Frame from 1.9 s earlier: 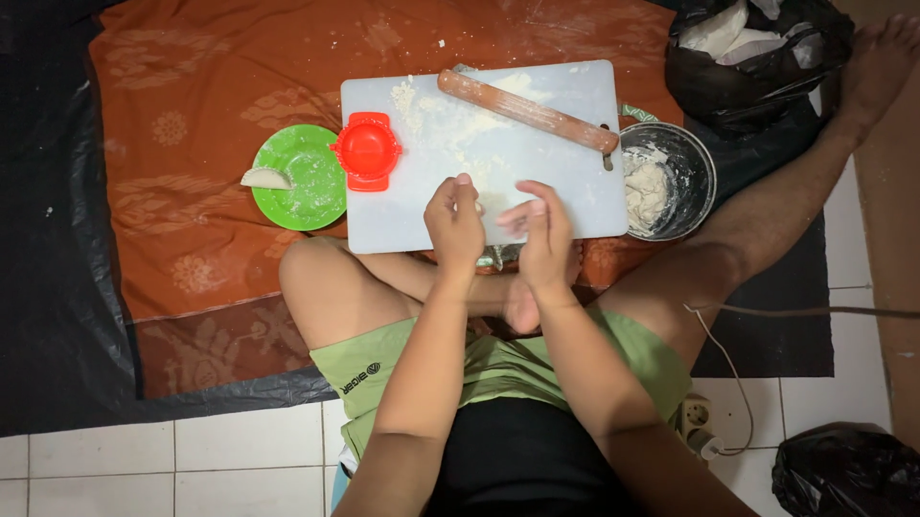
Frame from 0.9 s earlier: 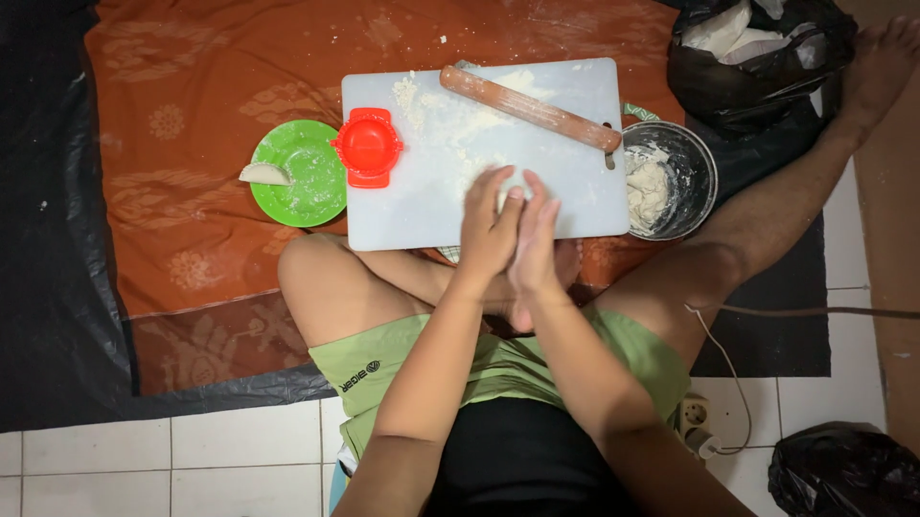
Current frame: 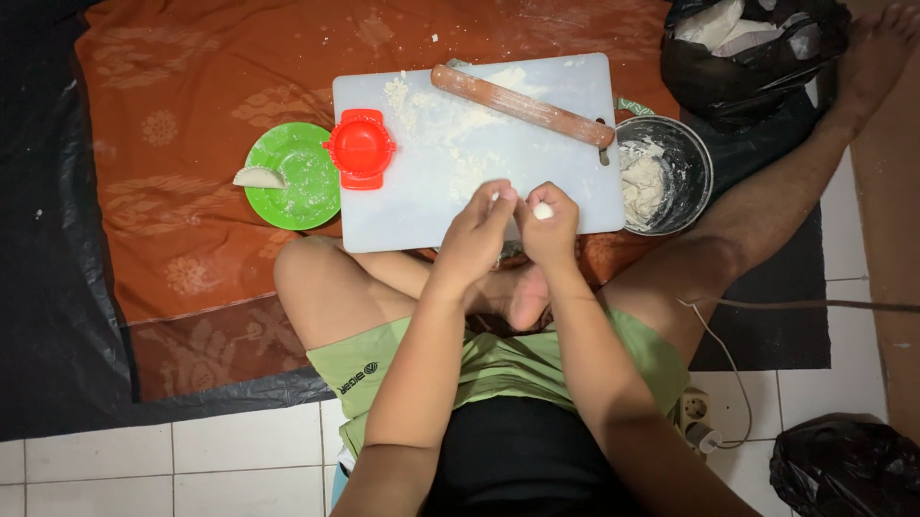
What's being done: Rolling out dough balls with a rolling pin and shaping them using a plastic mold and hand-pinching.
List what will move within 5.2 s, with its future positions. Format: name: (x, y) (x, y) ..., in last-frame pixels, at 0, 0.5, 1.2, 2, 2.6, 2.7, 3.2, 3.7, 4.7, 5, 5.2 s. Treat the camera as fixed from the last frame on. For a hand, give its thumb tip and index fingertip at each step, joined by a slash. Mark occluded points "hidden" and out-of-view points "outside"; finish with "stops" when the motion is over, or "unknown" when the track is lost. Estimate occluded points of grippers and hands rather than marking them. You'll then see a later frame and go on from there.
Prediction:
small white dough ball: (543, 211) (544, 212) (545, 213) (554, 209) (562, 206) (535, 203) (487, 214) (554, 207) (465, 169) (425, 152) (434, 140)
left hand: (514, 190)/(510, 182) (459, 180)/(454, 170) (521, 186)/(518, 181) (478, 176)/(490, 197) (516, 178)/(491, 154) (515, 179)/(495, 150) (449, 170)/(487, 187) (479, 175)/(510, 168) (361, 144)/(402, 139) (303, 146)/(388, 116) (300, 132)/(375, 114)
right hand: (518, 198)/(533, 213) (556, 218)/(501, 163) (521, 197)/(532, 218) (536, 220)/(499, 191) (544, 179)/(543, 213) (571, 171)/(540, 171) (530, 244)/(504, 201) (528, 182)/(543, 204) (409, 198)/(405, 193) (384, 126)/(419, 153) (394, 120)/(424, 152)

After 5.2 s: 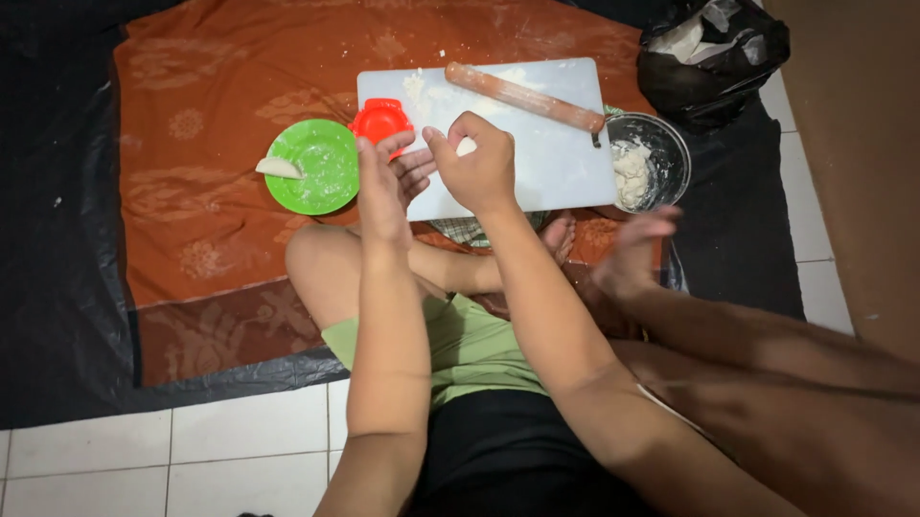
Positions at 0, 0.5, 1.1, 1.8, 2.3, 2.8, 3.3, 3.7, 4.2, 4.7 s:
small white dough ball: (466, 146) (493, 164) (520, 183) hidden hidden (540, 202) (485, 206) (516, 198) (525, 209) (504, 213)
left hand: (354, 139)/(409, 132) (455, 152)/(456, 145) (502, 158)/(496, 165) (504, 177)/(502, 170) (498, 168)/(502, 177) (488, 181)/(499, 179) (485, 178)/(489, 204) (504, 163)/(497, 174) (516, 191)/(516, 176) (486, 179)/(511, 202)
right hand: (433, 130)/(458, 156) (509, 145)/(484, 129) (534, 175)/(513, 184) (533, 189)/(515, 167) (533, 208)/(501, 198) (526, 187)/(525, 206) (529, 210)/(506, 204) (526, 186)/(511, 199) (552, 180)/(525, 184) (543, 223)/(515, 192)

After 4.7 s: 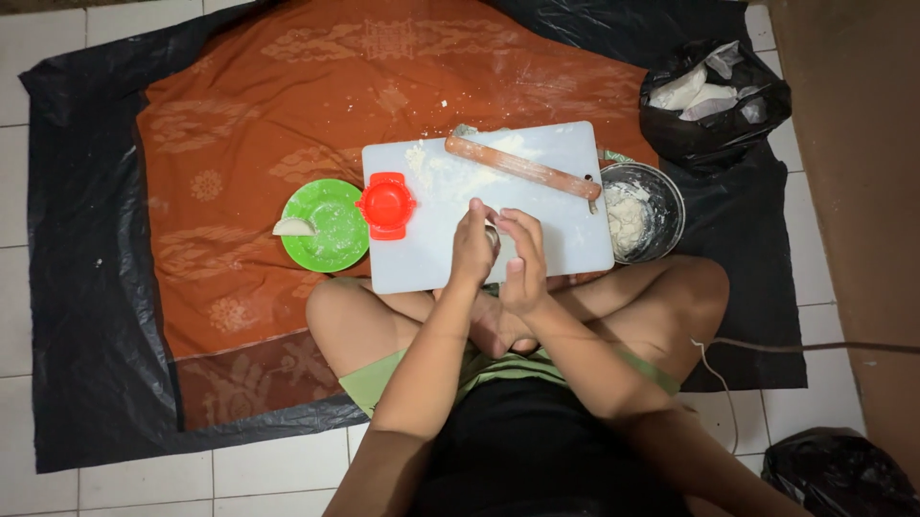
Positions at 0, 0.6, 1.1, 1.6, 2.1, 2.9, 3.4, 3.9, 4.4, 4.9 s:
small white dough ball: (490, 236) (514, 241) (478, 231) (540, 226) (478, 223) hidden hidden (492, 238) (530, 230) (482, 222)
left hand: (471, 201)/(499, 223) (481, 219)/(493, 208) (469, 199)/(484, 224) (475, 207)/(501, 221) (454, 200)/(476, 207) (449, 186)/(491, 196) (508, 214)/(503, 195) (462, 205)/(492, 221) (465, 207)/(486, 211) (469, 196)/(485, 215)
right hand: (520, 258)/(495, 221) (524, 206)/(513, 231) (523, 238)/(496, 213) (513, 208)/(527, 231) (532, 230)/(510, 198) (509, 223)/(502, 228) (536, 206)/(517, 196) (510, 251)/(485, 220) (502, 223)/(523, 229) (517, 226)/(502, 209)

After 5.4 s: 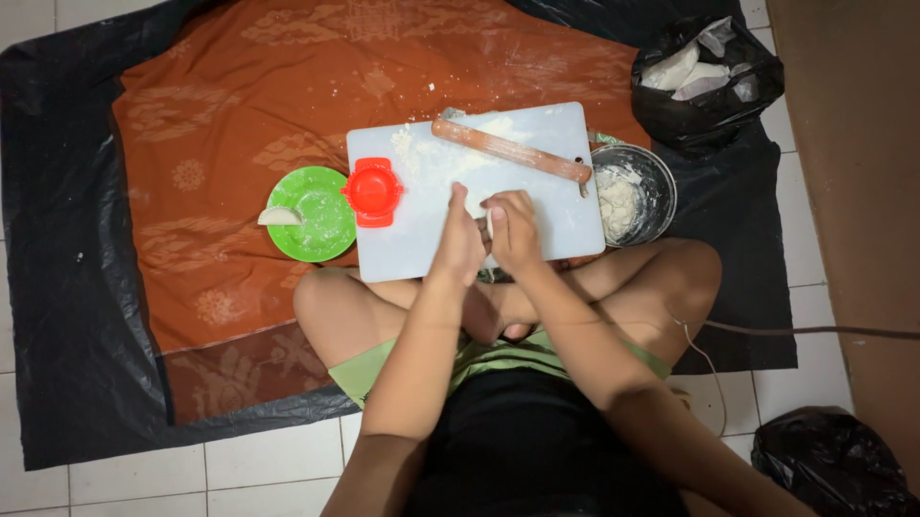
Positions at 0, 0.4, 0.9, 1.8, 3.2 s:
small white dough ball: (490, 224) (504, 223) (463, 224) (493, 196) (618, 195)
left hand: (455, 177)/(469, 187) (473, 199)/(476, 190) (454, 197)/(462, 206) (409, 199)/(443, 205) (427, 228)/(431, 227)
right hand: (501, 204)/(480, 204) (504, 196)/(500, 199) (513, 214)/(486, 205) (476, 188)/(491, 195) (501, 212)/(498, 193)

